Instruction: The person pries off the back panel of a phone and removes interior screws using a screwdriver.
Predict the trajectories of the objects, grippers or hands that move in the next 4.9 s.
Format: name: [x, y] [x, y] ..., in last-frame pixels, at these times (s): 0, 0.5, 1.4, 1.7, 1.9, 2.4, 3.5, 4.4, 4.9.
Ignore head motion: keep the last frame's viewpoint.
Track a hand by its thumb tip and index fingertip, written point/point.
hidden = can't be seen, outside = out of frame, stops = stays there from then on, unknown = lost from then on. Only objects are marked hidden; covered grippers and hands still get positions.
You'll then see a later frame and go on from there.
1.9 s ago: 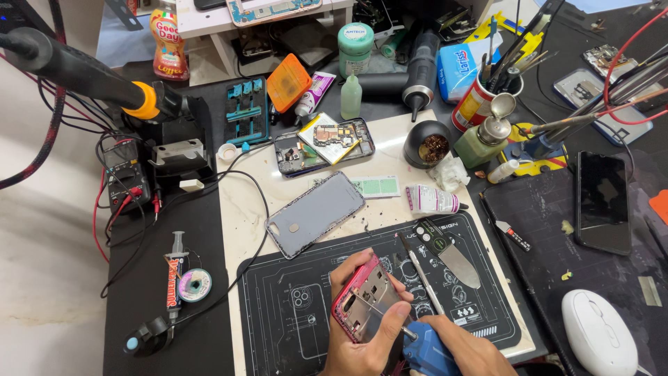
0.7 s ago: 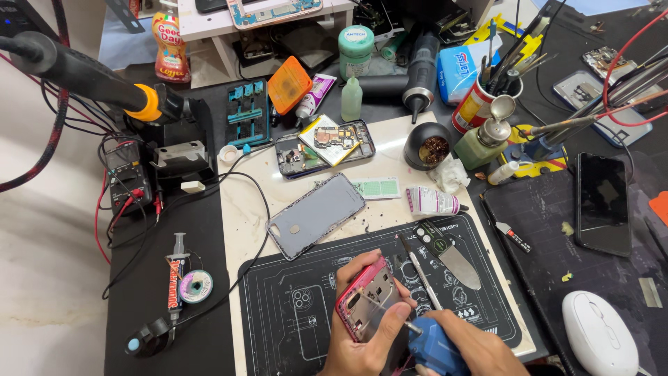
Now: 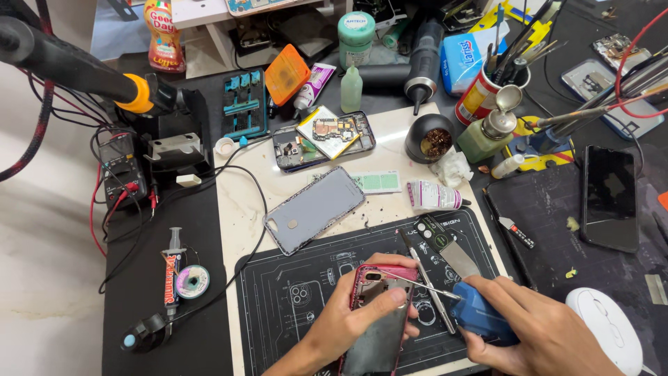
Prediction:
blue electric screwdriver: [483, 313] [478, 316] [478, 317] [478, 316] [478, 317] [477, 320] [482, 319] [479, 325] [470, 347]
left hand: [400, 293]/[413, 267] [402, 285]/[414, 273] [402, 288]/[416, 276] [402, 287]/[417, 275] [406, 287]/[419, 275] [409, 292]/[421, 279] [407, 290]/[416, 273] [414, 298]/[413, 271] [420, 311]/[400, 256]
right hand: [470, 339]/[468, 281] [472, 339]/[466, 286] [471, 340]/[466, 287] [471, 339]/[467, 284] [470, 339]/[467, 286] [471, 343]/[466, 290] [475, 343]/[470, 289] [472, 350]/[472, 289] [475, 340]/[458, 305]

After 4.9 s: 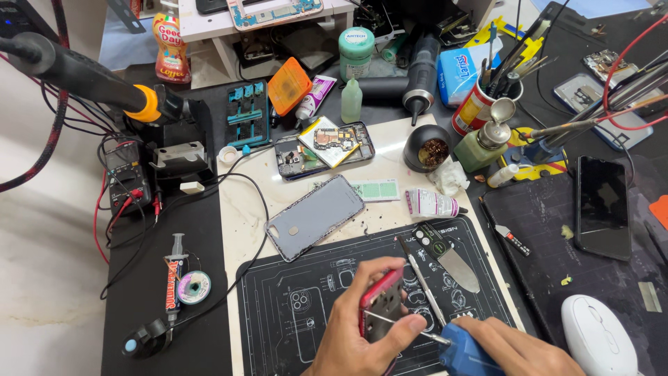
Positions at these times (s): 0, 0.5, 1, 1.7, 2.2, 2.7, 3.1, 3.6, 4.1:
pink phone frame: [382, 324] [374, 336] [407, 314] [353, 266] [350, 262] [352, 264] [352, 267] [351, 264] [327, 233]
blue electric screwdriver: [470, 356] [485, 325] [497, 319] [481, 343] [482, 308] [478, 312] [479, 312] [476, 316] [461, 315]
left hand: [420, 318]/[400, 264] [410, 328]/[415, 291] [350, 252]/[395, 284] [356, 252]/[360, 223] [360, 264]/[350, 216] [362, 267]/[353, 216] [363, 267]/[355, 219] [359, 263]/[355, 220] [334, 241]/[319, 202]
right hand: [475, 349]/[457, 314] [472, 349]/[462, 299] [512, 322]/[469, 291] [474, 371]/[455, 320] [469, 329]/[469, 274] [467, 336]/[464, 281] [467, 336]/[467, 282] [461, 340]/[461, 288] [445, 336]/[444, 290]

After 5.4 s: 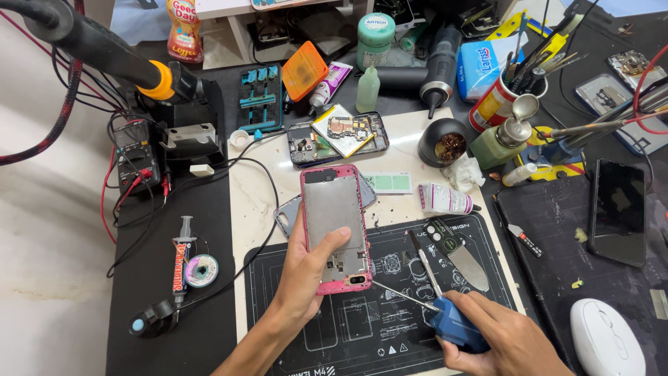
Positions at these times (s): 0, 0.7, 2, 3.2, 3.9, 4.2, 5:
pink phone frame: [336, 229] [336, 229] [428, 255] [424, 292] stops
blue electric screwdriver: [458, 325] [458, 327] [515, 322] [523, 318] stops
left hand: [346, 232]/[333, 190] [346, 231]/[334, 191] [357, 239]/[418, 249] [437, 278]/[429, 222] [433, 276]/[427, 223] [433, 273]/[427, 223] [438, 276]/[429, 223]
right hand: [445, 345]/[442, 293] [448, 349]/[441, 293] [519, 328]/[476, 282] [505, 339]/[513, 286] [502, 340]/[508, 288] [502, 339]/[511, 287] [500, 334]/[514, 285]

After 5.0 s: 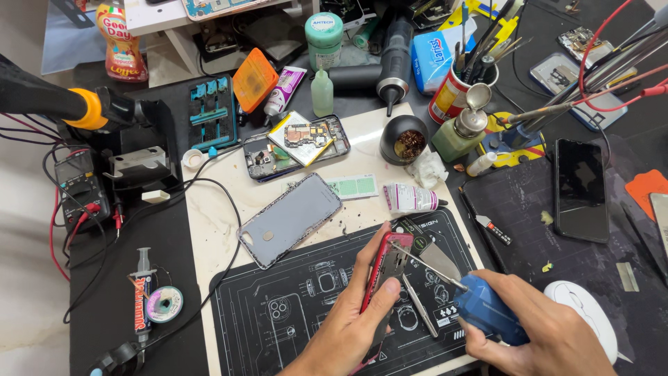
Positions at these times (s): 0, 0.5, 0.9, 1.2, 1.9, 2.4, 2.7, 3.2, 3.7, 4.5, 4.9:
pink phone frame: [383, 301] [384, 300] [384, 300] [389, 304] [389, 304] [395, 305] [413, 325] [422, 341] [417, 336] [455, 323] [459, 324]
blue electric screwdriver: [488, 308] [489, 307] [487, 308] [494, 302] [488, 306] [491, 316] [465, 328] [460, 333] [451, 324] [504, 320] [510, 321]
left hand: [396, 283]/[386, 227] [396, 284]/[387, 228] [394, 281]/[386, 228] [394, 281]/[392, 231] [395, 283]/[393, 235] [404, 313]/[395, 237] [432, 333]/[431, 261] [392, 269]/[394, 262] [368, 254]/[371, 255] [340, 214]/[341, 213] [351, 226]/[352, 218]
right hand: [468, 328]/[478, 277] [468, 326]/[480, 275] [468, 329]/[477, 277] [475, 324]/[486, 272] [469, 328]/[477, 274] [484, 341]/[462, 289] [472, 333]/[430, 307] [476, 350]/[438, 302] [460, 339]/[432, 308] [504, 326]/[469, 293] [510, 330]/[472, 299]

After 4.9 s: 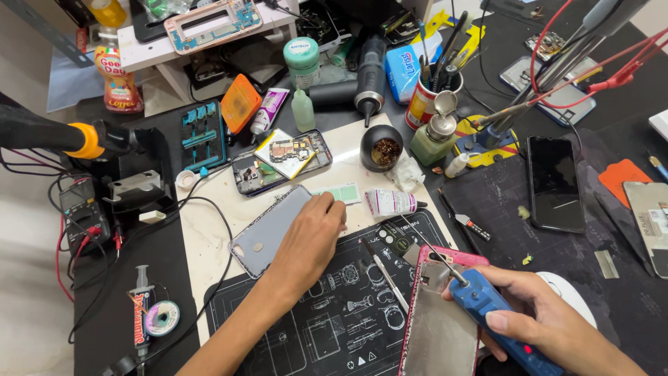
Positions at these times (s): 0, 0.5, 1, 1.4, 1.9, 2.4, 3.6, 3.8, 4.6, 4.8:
pink phone frame: [443, 317] [440, 318] [374, 285] [374, 293] [371, 293] stops
blue electric screwdriver: [491, 311] [496, 316] [485, 295] [482, 299] [482, 302] [475, 306] [471, 311] stops
left hand: [337, 229]/[338, 221] [397, 251]/[433, 257] [393, 265]/[388, 223] [388, 263]/[394, 229] [385, 260]/[388, 224] [385, 262]/[385, 225] [392, 267]/[386, 228] [395, 268]/[391, 229] stops
right hand: [488, 319]/[456, 294] [510, 325]/[456, 299] [467, 321]/[469, 260] [464, 325]/[472, 262] [464, 331]/[470, 269] [462, 329]/[462, 275] stops

